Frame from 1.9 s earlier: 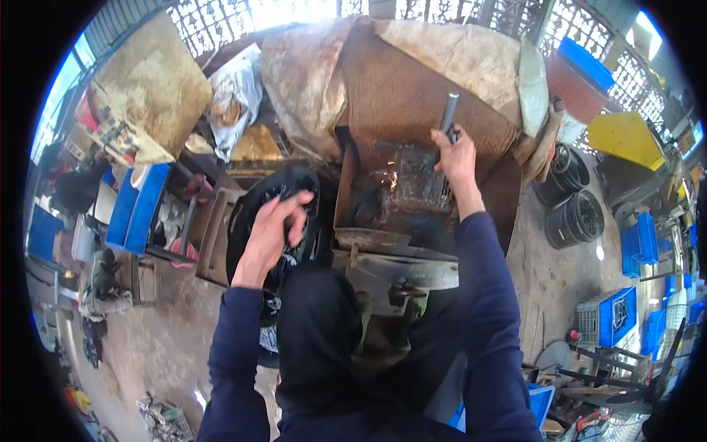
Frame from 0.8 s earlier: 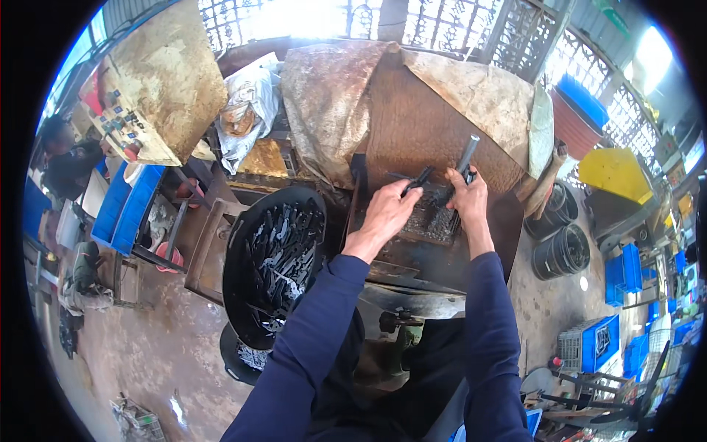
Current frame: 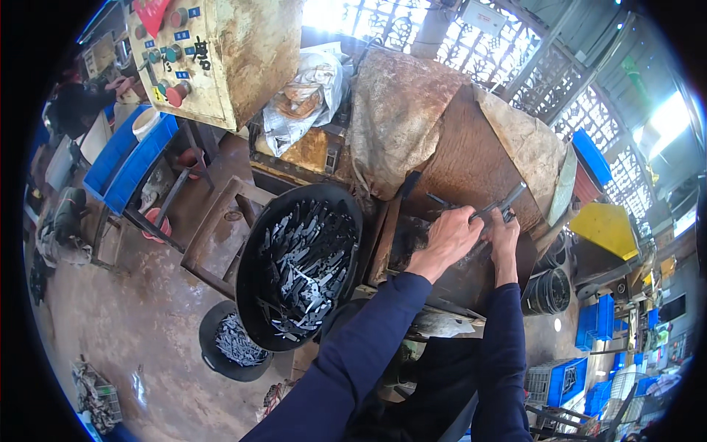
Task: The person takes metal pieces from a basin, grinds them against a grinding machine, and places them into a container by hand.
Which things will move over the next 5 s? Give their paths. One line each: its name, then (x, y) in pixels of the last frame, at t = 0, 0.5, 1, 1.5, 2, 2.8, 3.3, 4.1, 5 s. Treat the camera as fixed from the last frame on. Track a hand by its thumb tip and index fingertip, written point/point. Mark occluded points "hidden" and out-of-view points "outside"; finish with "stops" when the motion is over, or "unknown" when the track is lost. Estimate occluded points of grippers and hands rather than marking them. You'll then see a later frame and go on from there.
metal lever handle of grinding jig: (505, 203) (505, 203) (505, 201) (504, 204) (503, 203) (462, 326) stops
bundle of ground metal pieces: (508, 214) (508, 214) (506, 214) (502, 216) (499, 214) (501, 255) (502, 284) (498, 276) (504, 293)
small bunch of dark metal pieces: (481, 213) (481, 214) (475, 212) (463, 210) (467, 210) (462, 229) (437, 246) (483, 241) (441, 248)
shiny curved metal piece: hidden hidden hidden hidden hidden hidden hidden (501, 245) (495, 273)
left hand: (478, 220)/(468, 221) (479, 221)/(469, 221) (474, 219)/(463, 218) (463, 216)/(457, 208) (469, 216)/(457, 216) (463, 234)/(455, 230) (432, 250)/(429, 246) (487, 252)/(483, 257) (433, 251)/(436, 246)
right hand: (495, 207)/(492, 212) (494, 206)/(492, 210) (492, 205)/(490, 210) (489, 204)/(487, 209) (488, 203)/(486, 208) (450, 322)/(453, 304) (484, 283)/(480, 280) (502, 251)/(496, 245) (509, 265)/(503, 266)

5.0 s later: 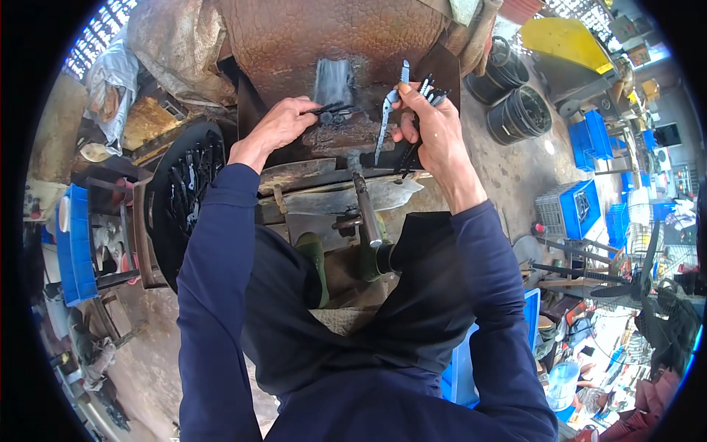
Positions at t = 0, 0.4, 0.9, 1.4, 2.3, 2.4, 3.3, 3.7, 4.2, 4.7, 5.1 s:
metal lever handle of grinding jig: (366, 207) (366, 207) (366, 207) (366, 207) (356, 19) (359, 17) (357, 15) (355, 16) (356, 15) (359, 13) (366, 16)
bundle of ground metal pieces: (418, 127) (422, 144) (414, 155) (384, 205) (373, 34) (373, 33) (371, 45) (370, 47) (374, 36) (381, 30) (388, 29)
small bunch of dark metal pieces: (325, 109) (329, 103) (297, 92) (299, 90) (297, 65) (302, 63) (302, 64) (298, 62) (298, 57) (307, 44) (321, 40)
shiny curved metal piece: (389, 107) (412, 114) hidden hidden hidden hidden hidden hidden hidden hidden hidden
left hand: (314, 119)/(320, 111) (319, 113)/(318, 112) (294, 99)/(291, 99) (291, 100)/(288, 97) (289, 76)/(286, 75) (294, 76)/(292, 78) (295, 74)/(294, 77) (290, 73)/(291, 78) (290, 68)/(288, 76) (298, 57)/(297, 66) (313, 51)/(309, 58)
right hand: (405, 87)/(398, 93) (428, 88)/(415, 95) (395, 157)/(391, 153) (379, 213)/(359, 191) (346, 29)/(354, 34) (347, 25)/(354, 31) (345, 25)/(352, 28) (345, 25)/(352, 27) (346, 23)/(353, 24) (352, 22)/(359, 24) (363, 23)/(367, 24)

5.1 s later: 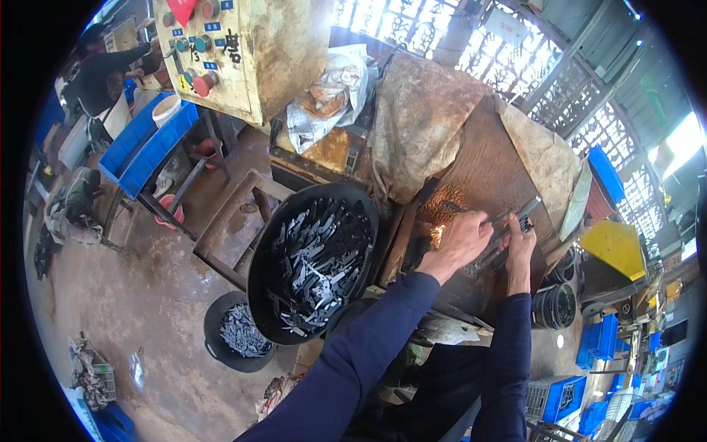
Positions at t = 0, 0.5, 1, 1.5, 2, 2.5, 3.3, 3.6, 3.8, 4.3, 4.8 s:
metal lever handle of grinding jig: (520, 214) (519, 217) (519, 215) (515, 212) (514, 209) (515, 208) (518, 209) (517, 210) (518, 211) (504, 282) (462, 337)
bundle of ground metal pieces: (523, 227) (520, 228) (518, 227) (507, 231) (502, 234) (500, 234) (504, 236) (505, 235) (507, 235) (509, 283) (467, 334)
small bunch of dark metal pieces: (496, 219) (498, 229) (490, 222) (467, 214) (466, 217) (464, 213) (468, 214) (476, 218) (486, 219) (477, 213) (459, 245)
left hand: (489, 223)/(480, 223) (490, 233)/(481, 233) (485, 230)/(476, 230) (462, 222)/(450, 224) (460, 225)/(449, 227) (457, 221)/(447, 225) (464, 222)/(455, 222) (472, 224)/(462, 224) (480, 227)/(470, 228) (472, 219)/(461, 219) (452, 245)/(443, 246)
right hand: (512, 214)/(511, 214) (511, 216)/(509, 217) (509, 214)/(508, 215) (503, 212)/(501, 215) (502, 208)/(499, 215) (501, 208)/(499, 213) (505, 209)/(503, 212) (506, 208)/(504, 212) (507, 210)/(505, 214) (489, 282)/(492, 274) (461, 339)/(459, 325)

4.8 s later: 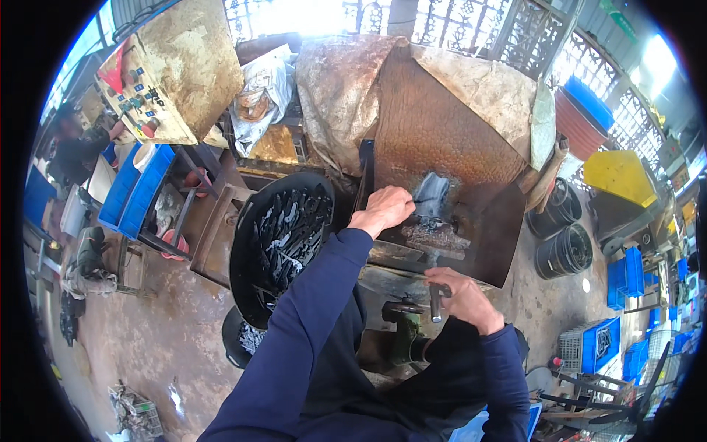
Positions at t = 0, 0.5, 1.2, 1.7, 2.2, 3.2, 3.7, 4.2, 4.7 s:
metal lever handle of grinding jig: (434, 294) (433, 291) (433, 291) (433, 291) (433, 291) (472, 212) (468, 150) stops
bundle of ground metal pieces: (444, 291) (478, 253) (486, 225) (484, 266) (484, 269) (477, 224) (467, 179) stops
small bunch of dark metal pieces: (420, 201) (424, 202) (448, 213) (423, 214) (430, 219) hidden hidden hidden hidden
left hand: (411, 203)/(404, 206) (415, 204)/(407, 206) (452, 212)/(450, 222) (412, 215)/(414, 212) (419, 219)/(420, 216) (436, 168)/(439, 172) outside outside outside
right hand: (438, 297)/(431, 282) (468, 232)/(465, 230) (482, 207)/(476, 210) (502, 229)/(493, 230) (487, 242)/(484, 241) (455, 217)/(461, 208) (457, 153)/(462, 153) stops

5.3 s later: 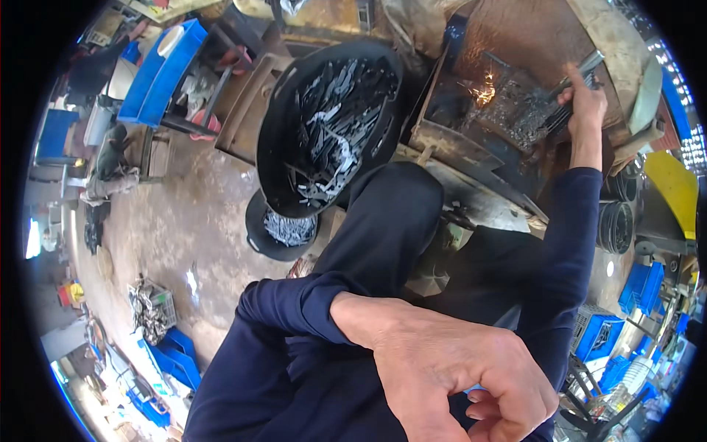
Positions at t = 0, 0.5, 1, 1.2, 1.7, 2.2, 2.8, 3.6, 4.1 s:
small bunch of dark metal pieces: hidden hidden hidden hidden hidden hidden hidden (322, 125) (292, 127)
left hand: outside (307, 136)/(317, 139) (321, 130)/(322, 115) (320, 143)/(323, 128) (310, 163)/(318, 146) (311, 167)/(318, 158) (333, 156)/(342, 143) (326, 145)/(330, 136) (289, 126)/(295, 126)

